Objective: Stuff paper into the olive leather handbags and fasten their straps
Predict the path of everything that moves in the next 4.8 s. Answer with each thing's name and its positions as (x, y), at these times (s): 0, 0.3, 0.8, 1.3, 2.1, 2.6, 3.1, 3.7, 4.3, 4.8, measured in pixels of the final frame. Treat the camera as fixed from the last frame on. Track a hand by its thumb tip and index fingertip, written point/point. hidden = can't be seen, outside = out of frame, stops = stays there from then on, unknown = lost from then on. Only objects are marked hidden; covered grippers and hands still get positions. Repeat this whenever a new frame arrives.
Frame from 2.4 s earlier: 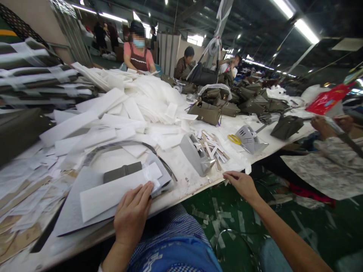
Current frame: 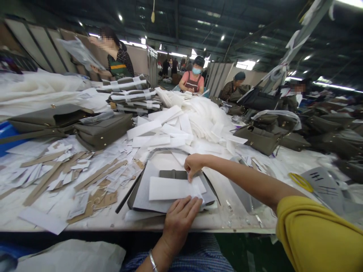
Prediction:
olive handbag wrapped in white padding: (172, 189) (172, 189) (172, 189) (179, 188) (176, 184) (171, 169) (156, 161) (162, 162) (173, 162) (193, 186)
white tissue paper band: hidden hidden hidden hidden hidden (218, 160) (218, 160) (199, 225) (183, 235) (185, 241)
left hand: (195, 210)/(201, 200) (196, 212)/(202, 202) (196, 216)/(202, 213) (159, 210)/(171, 195) (159, 210)/(161, 189) (150, 193)/(147, 175) (146, 185)/(132, 170) (145, 187)/(136, 171) (150, 189)/(147, 173) (175, 207)/(182, 196)
right hand: (190, 182)/(191, 174) (189, 172)/(186, 165) (190, 188)/(183, 170) (196, 213)/(189, 194) (187, 224)/(187, 220) (219, 182)/(220, 172) (215, 176)/(216, 167) (200, 210)/(197, 190) (162, 187)/(160, 178) (179, 170)/(176, 166)

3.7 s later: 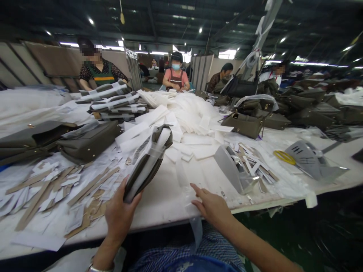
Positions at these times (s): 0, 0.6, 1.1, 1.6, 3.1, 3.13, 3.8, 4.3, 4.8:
olive handbag wrapped in white padding: (150, 162) (158, 160) (180, 178) (177, 181) stops
white tissue paper band: (194, 214) (181, 226) (181, 230) (156, 169) (176, 219) (176, 219) (174, 212) (174, 203) (166, 186)
left hand: (138, 189)/(126, 176) (143, 190)/(136, 176) (169, 202)/(175, 191) (171, 208)/(178, 196) (163, 208)/(167, 194) (162, 208)/(167, 194) (166, 208)/(168, 198) (172, 212)/(167, 196) (168, 209)/(171, 197)
right hand: (194, 200)/(190, 183) (156, 186)/(154, 178) (168, 167)/(165, 164) (148, 159)/(150, 161) (175, 215)/(164, 215) (175, 216)/(164, 217) (175, 213)/(169, 205) (173, 204)/(167, 198) (171, 189)/(167, 186)

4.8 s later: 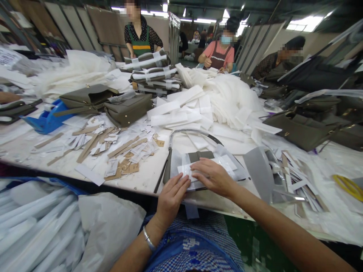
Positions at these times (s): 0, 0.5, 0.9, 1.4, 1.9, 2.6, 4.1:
white tissue paper band: (186, 169) (186, 168) (186, 169) (190, 202) (192, 212) (189, 189) (187, 177)
right hand: (192, 174)/(189, 169) (182, 156)/(186, 160) (183, 161)/(181, 161) (198, 212)/(188, 207) (202, 223)/(190, 222) (201, 192)/(191, 192) (289, 176)/(282, 180)

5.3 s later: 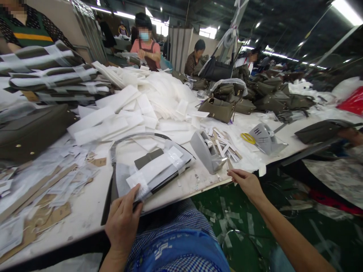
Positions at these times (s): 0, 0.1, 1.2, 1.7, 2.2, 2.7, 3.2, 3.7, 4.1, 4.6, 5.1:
olive handbag wrapped in white padding: (154, 168) (154, 168) (154, 168) (154, 168) (154, 168) (154, 168) (154, 168) (151, 172) (152, 172) (152, 172) (154, 176)
piece of clear tape: (229, 166) (226, 169) (140, 184) (139, 183) (138, 177) (137, 176) (134, 176) hidden hidden hidden hidden
left hand: (137, 197)/(137, 184) (137, 198)/(137, 185) (138, 199)/(140, 189) (135, 198)/(140, 190) (136, 198)/(140, 188) (137, 199)/(141, 191) (137, 202)/(144, 193) (112, 147)/(112, 138) (136, 134)/(131, 137) (134, 130)/(127, 138) (127, 143)/(127, 144)
right hand: (228, 172)/(228, 171) (229, 176)/(226, 175) (138, 183)/(138, 180) (138, 183)/(136, 177) (129, 173)/(132, 165) (131, 181)/(127, 167) (124, 165)/(127, 164) (168, 148)/(171, 138) (170, 149)/(171, 139) (172, 148)/(170, 141) (135, 139)/(135, 135)

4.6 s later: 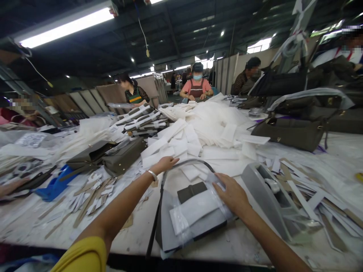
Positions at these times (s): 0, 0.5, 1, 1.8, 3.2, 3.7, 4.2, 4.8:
olive handbag wrapped in white padding: (194, 208) (195, 212) (201, 212) (166, 221) hidden hidden (123, 186) (112, 250)
coiled strap in white wrapping: hidden hidden hidden hidden (150, 143) (149, 154) (165, 122) (166, 206)
left hand: (180, 159)/(174, 166) (173, 172)/(173, 172) (169, 168)/(174, 181) (144, 218)/(155, 196) unknown
right hand: (216, 183)/(214, 174) (180, 167)/(181, 163) (206, 158)/(203, 160) (204, 175)/(196, 151) (154, 157)/(157, 154) (149, 158)/(153, 155) (165, 110)/(161, 118) (174, 203)/(167, 199)

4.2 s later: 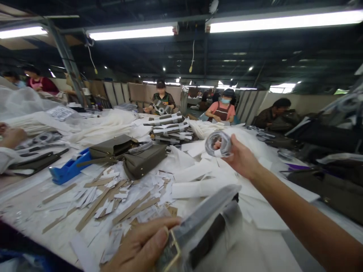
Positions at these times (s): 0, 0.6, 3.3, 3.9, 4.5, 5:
olive handbag wrapped in white padding: (210, 234) outside outside outside outside outside
coiled strap in white wrapping: (218, 144) outside hidden hidden hidden hidden
left hand: (168, 225)/(183, 221) (239, 268)/(225, 263) (251, 260)/(239, 242) (248, 269)/(208, 199) outside/(248, 256) outside
right hand: (231, 135)/(217, 140) outside/(242, 262) outside outside outside/(255, 264) outside/(252, 268)

